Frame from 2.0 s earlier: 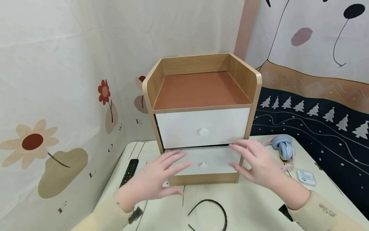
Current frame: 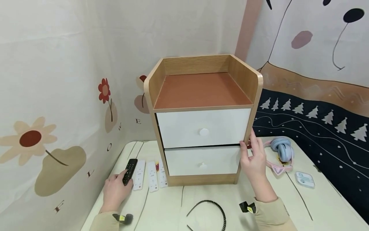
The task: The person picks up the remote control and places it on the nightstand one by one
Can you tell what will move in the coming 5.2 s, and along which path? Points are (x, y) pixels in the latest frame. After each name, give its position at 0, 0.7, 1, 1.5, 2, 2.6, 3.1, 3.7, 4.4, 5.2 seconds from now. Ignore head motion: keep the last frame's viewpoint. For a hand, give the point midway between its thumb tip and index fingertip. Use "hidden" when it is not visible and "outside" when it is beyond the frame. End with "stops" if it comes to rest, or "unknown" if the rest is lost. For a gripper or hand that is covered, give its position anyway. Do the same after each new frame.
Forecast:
black remote control: (130, 172) (128, 161) (133, 140) (131, 107) (138, 79) (192, 86) (212, 87) (225, 87) (230, 87) (230, 87)
left hand: (122, 175) (122, 164) (126, 145) (125, 113) (133, 85) (184, 93) (205, 93) (216, 93) (228, 91) (192, 90)

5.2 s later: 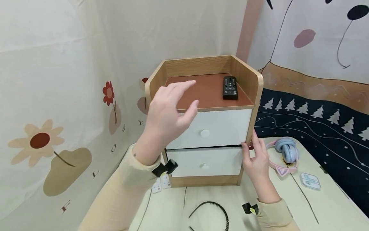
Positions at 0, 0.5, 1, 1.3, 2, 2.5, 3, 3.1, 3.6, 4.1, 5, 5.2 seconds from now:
white remote control: (142, 176) (142, 176) (142, 176) (142, 176) (142, 176) (144, 172) (143, 172) (143, 173) (143, 170) (139, 151) (130, 97) (131, 87)
left hand: (190, 92) (148, 120) (137, 145) (138, 153) (138, 163) (138, 172) (136, 175) (136, 176) (137, 174) (134, 157) (125, 104) (127, 94)

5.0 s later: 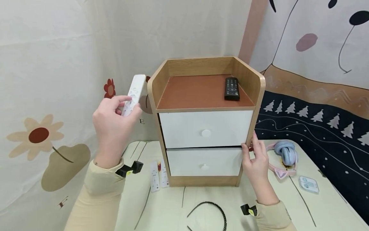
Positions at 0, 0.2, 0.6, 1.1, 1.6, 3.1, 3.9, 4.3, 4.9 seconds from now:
white remote control: (134, 96) (135, 85) (164, 76) (201, 88) (211, 88) (215, 89) stops
left hand: (127, 102) (129, 93) (157, 85) (194, 95) (203, 94) (209, 90) (169, 103) (146, 122) (149, 146)

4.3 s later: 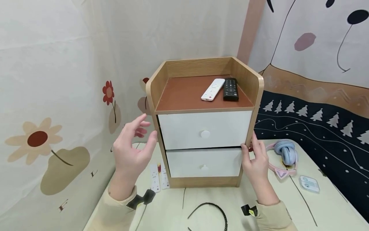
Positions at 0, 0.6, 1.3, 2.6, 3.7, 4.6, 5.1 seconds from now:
white remote control: (155, 178) (155, 178) (155, 178) (149, 171) (143, 148) (131, 97) (153, 87)
left hand: (144, 124) (148, 148) (147, 161) (143, 174) (138, 152) (129, 104) (150, 94)

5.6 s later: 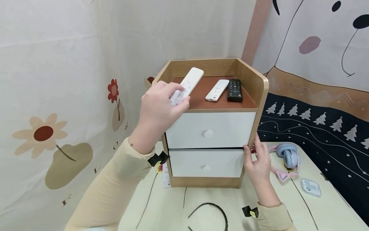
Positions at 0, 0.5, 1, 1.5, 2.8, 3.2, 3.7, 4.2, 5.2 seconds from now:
white remote control: (186, 87) (196, 89) (202, 91) (205, 91) stops
white remote control: (166, 177) (166, 177) (166, 177) (166, 177) (166, 177) (166, 177) (166, 177) (166, 177) (161, 168)
left hand: (179, 95) (189, 96) (194, 97) (201, 95) (183, 99) (152, 115) (148, 141) (158, 160) (154, 170)

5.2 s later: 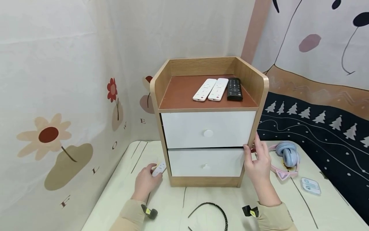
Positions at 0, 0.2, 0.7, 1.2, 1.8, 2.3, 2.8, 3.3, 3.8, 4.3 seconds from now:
white remote control: (160, 169) (160, 169) (160, 168) (155, 156) (138, 112) (137, 84) (173, 81) (190, 88) (192, 92) (195, 92)
left hand: (153, 170) (152, 170) (153, 171) (149, 159) (132, 119) (127, 90) (162, 88) (179, 96) (181, 99) (187, 98)

